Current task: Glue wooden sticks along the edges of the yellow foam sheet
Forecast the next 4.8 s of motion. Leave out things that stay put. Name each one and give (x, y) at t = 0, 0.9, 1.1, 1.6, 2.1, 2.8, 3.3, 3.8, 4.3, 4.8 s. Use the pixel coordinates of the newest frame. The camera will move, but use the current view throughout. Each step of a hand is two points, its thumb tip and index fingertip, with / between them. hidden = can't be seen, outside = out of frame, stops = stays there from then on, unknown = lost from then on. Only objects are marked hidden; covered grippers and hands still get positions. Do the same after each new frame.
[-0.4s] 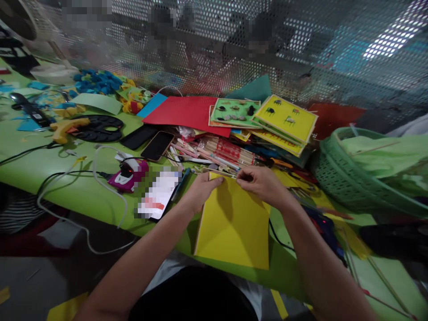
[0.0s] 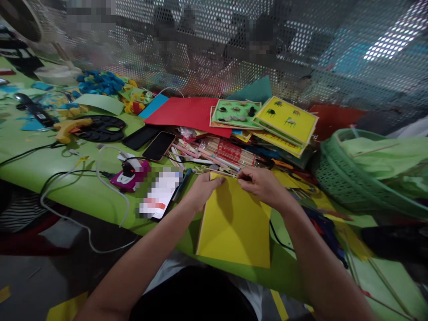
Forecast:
yellow foam sheet with stick edging: (236, 221) (235, 222) (235, 222) (234, 221) (235, 221) (236, 218) (236, 218) (234, 222) (241, 194) (248, 139)
left hand: (230, 180)/(227, 181) (228, 181)/(226, 182) (229, 180)/(226, 181) (228, 179)/(226, 181) (227, 179)/(226, 180) (227, 177)/(225, 180) (225, 176)/(222, 179) (230, 180)/(227, 180) (207, 157)/(213, 160) (215, 175)/(218, 166)
right hand: (241, 182)/(238, 184) (240, 180)/(237, 185) (240, 180)/(236, 183) (240, 180)/(239, 183) (241, 178)/(236, 183) (240, 175)/(241, 180) (247, 171)/(249, 175) (243, 179)/(242, 180) (261, 166)/(263, 168) (279, 160)/(279, 165)

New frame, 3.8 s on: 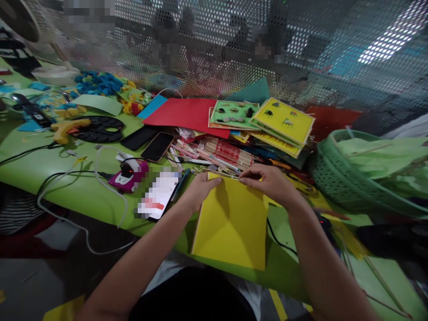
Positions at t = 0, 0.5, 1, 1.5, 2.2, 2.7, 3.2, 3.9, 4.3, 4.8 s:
yellow foam sheet with stick edging: (232, 222) (239, 194) (246, 140) (228, 148) (234, 153) (234, 149) (235, 154) (237, 155) (234, 151) (235, 156)
left hand: (228, 180)/(225, 181) (205, 157)/(212, 161) (213, 175)/(217, 166) (235, 168)/(233, 158) (239, 173)/(236, 164) stops
right hand: (242, 179)/(241, 180) (259, 166)/(261, 168) (276, 160)/(277, 165) (254, 171)/(254, 176) (254, 180)/(254, 185) (255, 178)/(252, 188) (258, 183)/(259, 192) (258, 183)/(260, 193) (259, 183)/(258, 190) (258, 184)/(261, 193)

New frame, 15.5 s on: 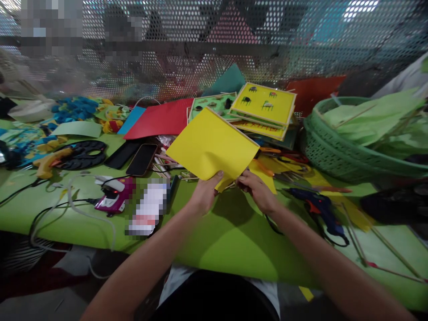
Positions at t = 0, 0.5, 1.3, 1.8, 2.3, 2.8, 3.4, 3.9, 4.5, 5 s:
right hand: (239, 180)/(239, 184) (239, 180)/(240, 185) (237, 179)/(239, 185) (240, 182)/(240, 184) (237, 181)/(237, 184) (236, 179)/(234, 182) (235, 180)/(231, 181) (238, 182)/(235, 184) stops

